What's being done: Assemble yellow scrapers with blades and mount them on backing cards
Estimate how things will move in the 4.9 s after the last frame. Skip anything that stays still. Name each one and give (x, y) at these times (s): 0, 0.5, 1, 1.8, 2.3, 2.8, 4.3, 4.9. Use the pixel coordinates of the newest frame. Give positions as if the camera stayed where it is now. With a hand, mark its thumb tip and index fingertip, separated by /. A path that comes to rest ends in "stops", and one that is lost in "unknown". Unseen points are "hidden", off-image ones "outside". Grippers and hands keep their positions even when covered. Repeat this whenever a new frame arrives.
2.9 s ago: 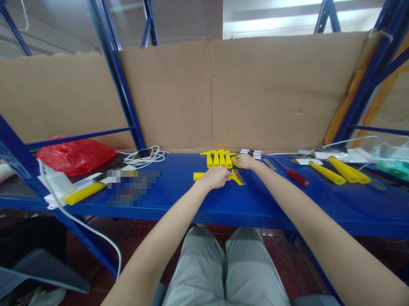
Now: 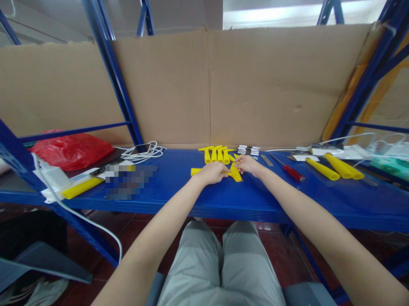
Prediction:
left hand: (226, 175)/(229, 173) (226, 175)/(233, 170) (227, 173)/(233, 169) (229, 172)/(235, 169) (230, 172)/(238, 168) (229, 170)/(235, 166) stops
right hand: (234, 166)/(233, 163) (234, 168)/(234, 164) (237, 161)/(238, 161) (237, 164)/(237, 163) (235, 162)/(235, 162) (232, 162)/(229, 158) (232, 180)/(224, 159) (270, 153)/(265, 150)

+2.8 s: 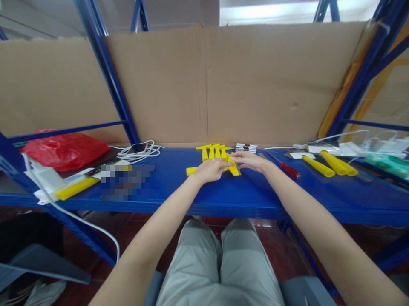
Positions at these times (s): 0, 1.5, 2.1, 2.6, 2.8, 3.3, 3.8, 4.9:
small yellow clamp plate: (233, 167) (231, 167) (232, 169) (233, 171) (234, 171) (237, 172) (240, 175) (241, 177)
left hand: (226, 168)/(232, 164) (225, 171)/(230, 168) (225, 170)/(230, 166) (225, 172)/(231, 168) (226, 172)/(232, 169) (229, 173)/(235, 170) (231, 175)/(238, 172) (232, 176)/(239, 173)
right hand: (229, 160)/(227, 157) (229, 178)/(221, 158) (267, 151)/(263, 148) (249, 161)/(244, 157) (249, 161)/(244, 158) (249, 164)/(247, 165) (240, 163)/(240, 165) (239, 167)/(237, 167)

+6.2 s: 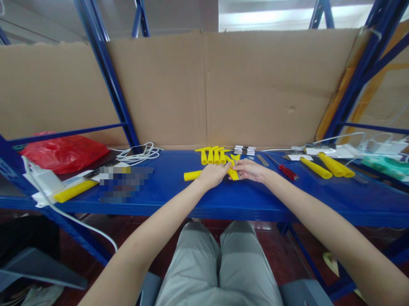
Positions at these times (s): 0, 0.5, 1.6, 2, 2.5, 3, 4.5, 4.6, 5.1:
yellow scraper with blade: (212, 174) (203, 167) (203, 166) (205, 157) (208, 173) (210, 179) (214, 181) stops
small yellow clamp plate: (233, 173) (224, 160) (224, 158) (208, 135) (214, 155) (223, 164) (228, 164) stops
left hand: (223, 171)/(229, 163) (216, 164)/(222, 156) (216, 163)/(223, 154) (214, 142)/(214, 144) (220, 157)/(221, 153) (224, 168)/(228, 166) (229, 170)/(233, 166) (228, 169)/(232, 166) (229, 170)/(231, 168)
right hand: (230, 169)/(229, 166) (259, 161)/(252, 158) (255, 161)/(254, 163) (255, 162)/(255, 162) (255, 164)/(253, 164) (248, 164)/(248, 164) (231, 165)/(235, 167) stops

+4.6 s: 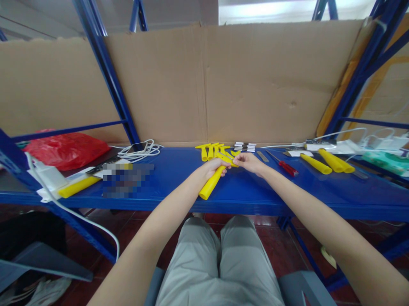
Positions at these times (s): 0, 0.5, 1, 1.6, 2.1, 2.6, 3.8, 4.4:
small yellow clamp plate: (228, 160) (228, 160) (227, 159) (227, 158) (228, 158) (226, 157) (215, 155) (215, 154)
red-handled screwdriver: (282, 163) (282, 163) (282, 163) (282, 163) (282, 163) (282, 166) (265, 149) (262, 154)
left hand: (229, 165)/(233, 162) (229, 166)/(231, 165) (229, 165)/(231, 163) (229, 165)/(231, 162) (228, 164)/(230, 161) (228, 163)/(229, 160) (219, 159)/(220, 155) (220, 160)/(220, 155)
right hand: (231, 162)/(235, 163) (232, 162)/(235, 164) (232, 162)/(236, 161) (232, 162)/(233, 159) (254, 152)/(254, 149) (274, 164)/(281, 160) (265, 152)/(267, 149) (264, 156)/(264, 153)

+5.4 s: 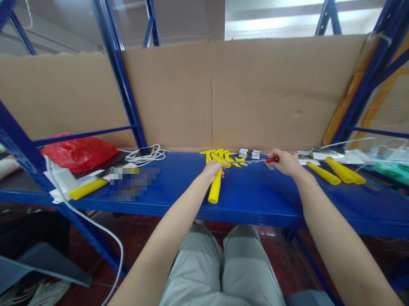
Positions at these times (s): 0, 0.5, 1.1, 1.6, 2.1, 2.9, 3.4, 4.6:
yellow scraper with blade: (217, 177) (215, 177) (209, 180) (206, 181) stops
red-handled screwdriver: (267, 160) (265, 157) (260, 166) (256, 171) (254, 171) stops
left hand: (225, 167)/(226, 163) (226, 167)/(226, 164) (219, 171)/(221, 169) (214, 172)/(217, 171) (213, 171)/(214, 171) stops
right hand: (269, 161)/(269, 159) (269, 158)/(267, 157) (260, 169)/(261, 170) (257, 173)/(259, 171) (255, 174)/(257, 172) (253, 174)/(255, 175) stops

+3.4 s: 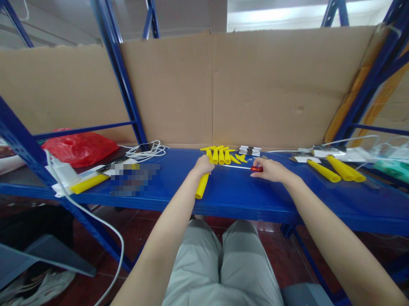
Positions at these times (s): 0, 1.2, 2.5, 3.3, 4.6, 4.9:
right hand: (252, 172)/(253, 169) (251, 171)/(254, 171) (250, 173)/(254, 173) stops

